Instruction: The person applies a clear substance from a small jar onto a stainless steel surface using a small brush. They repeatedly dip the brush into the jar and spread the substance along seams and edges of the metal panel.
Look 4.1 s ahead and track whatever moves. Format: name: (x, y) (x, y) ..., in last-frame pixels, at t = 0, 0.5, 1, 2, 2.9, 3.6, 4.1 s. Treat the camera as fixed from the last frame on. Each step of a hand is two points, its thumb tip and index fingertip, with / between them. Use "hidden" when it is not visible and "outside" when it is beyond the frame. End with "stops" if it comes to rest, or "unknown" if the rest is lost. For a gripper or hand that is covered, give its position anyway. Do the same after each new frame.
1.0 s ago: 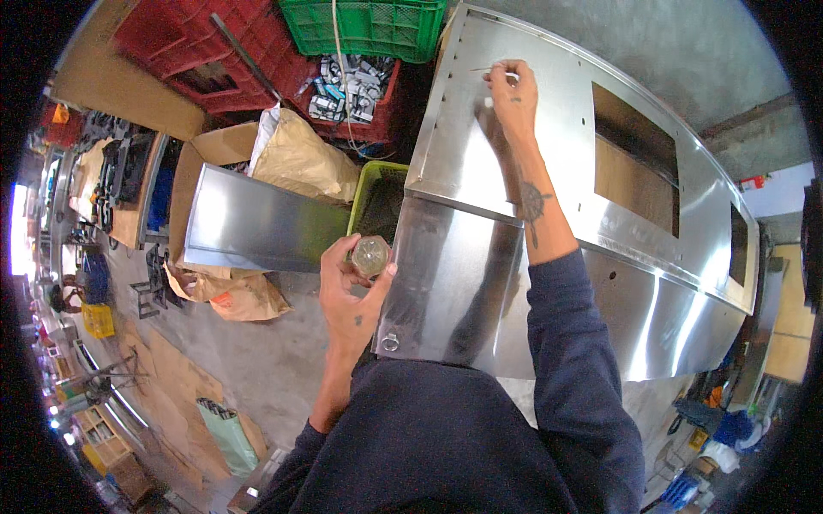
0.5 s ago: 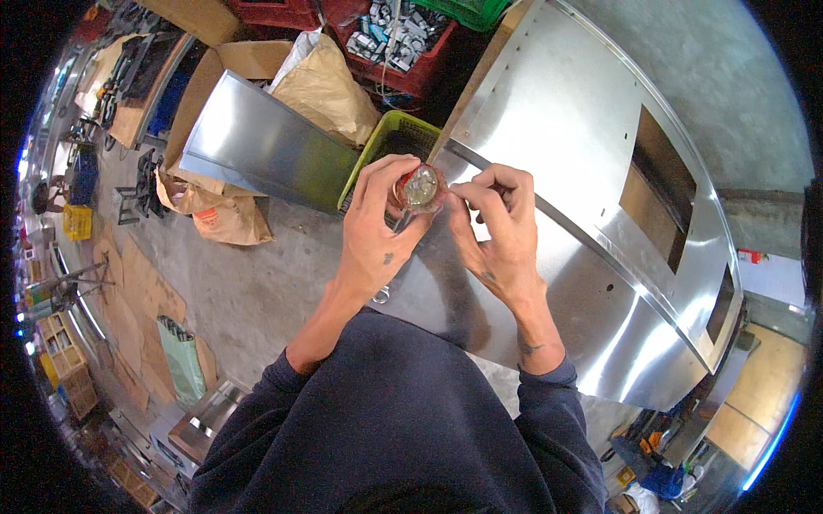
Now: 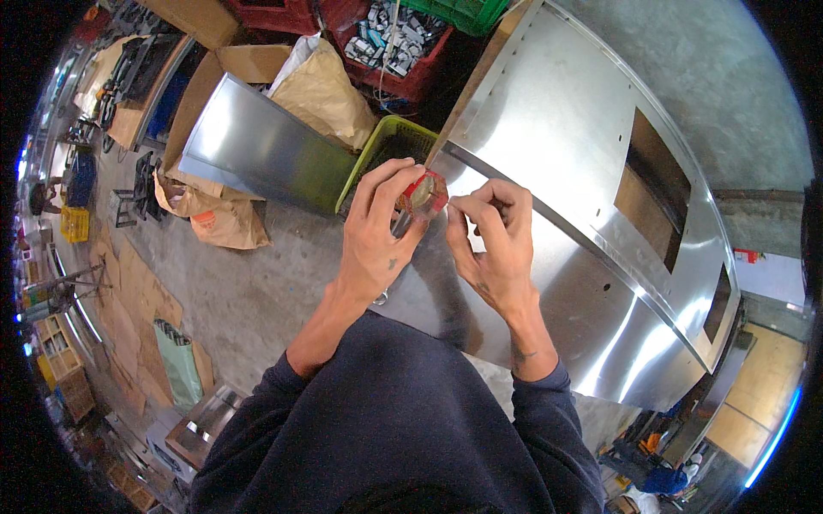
small clear jar: (422, 194) (424, 191) (409, 189) (390, 203) (389, 204) (396, 189) (422, 180)
small thin brush: (445, 203) (443, 203) (489, 122) (535, 42) (533, 42) (551, 55) (440, 177)
left hand: (418, 215)/(420, 167) (420, 214)/(422, 166) (423, 208)/(402, 162) (405, 220)/(380, 178) (404, 221)/(380, 179) (413, 207)/(388, 164) (422, 205)/(418, 154)
right hand: (448, 216)/(451, 198) (449, 217)/(457, 198) (556, 95)/(559, 97) (541, 37)/(547, 42) (541, 37)/(546, 41) (563, 60)/(563, 63) (443, 195)/(450, 177)

